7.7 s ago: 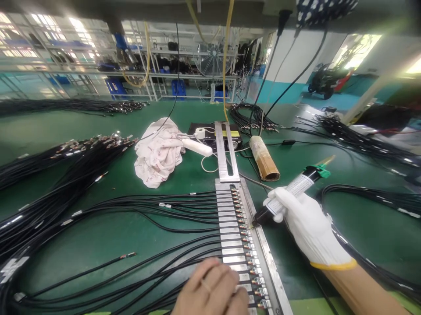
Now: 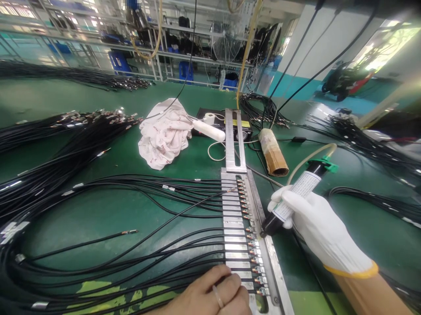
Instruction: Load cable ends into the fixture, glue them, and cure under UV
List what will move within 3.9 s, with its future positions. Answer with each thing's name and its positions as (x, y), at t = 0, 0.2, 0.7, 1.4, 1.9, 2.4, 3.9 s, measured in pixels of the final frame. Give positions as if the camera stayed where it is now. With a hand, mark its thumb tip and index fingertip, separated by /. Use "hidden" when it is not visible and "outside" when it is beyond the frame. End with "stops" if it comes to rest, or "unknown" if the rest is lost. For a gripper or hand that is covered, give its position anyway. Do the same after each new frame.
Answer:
right hand: (281, 192)/(272, 199) (281, 191)/(272, 198) (283, 190)/(274, 195) (280, 194)/(272, 200) (278, 196)/(271, 203) (280, 194)/(272, 201) (275, 200)/(267, 207)

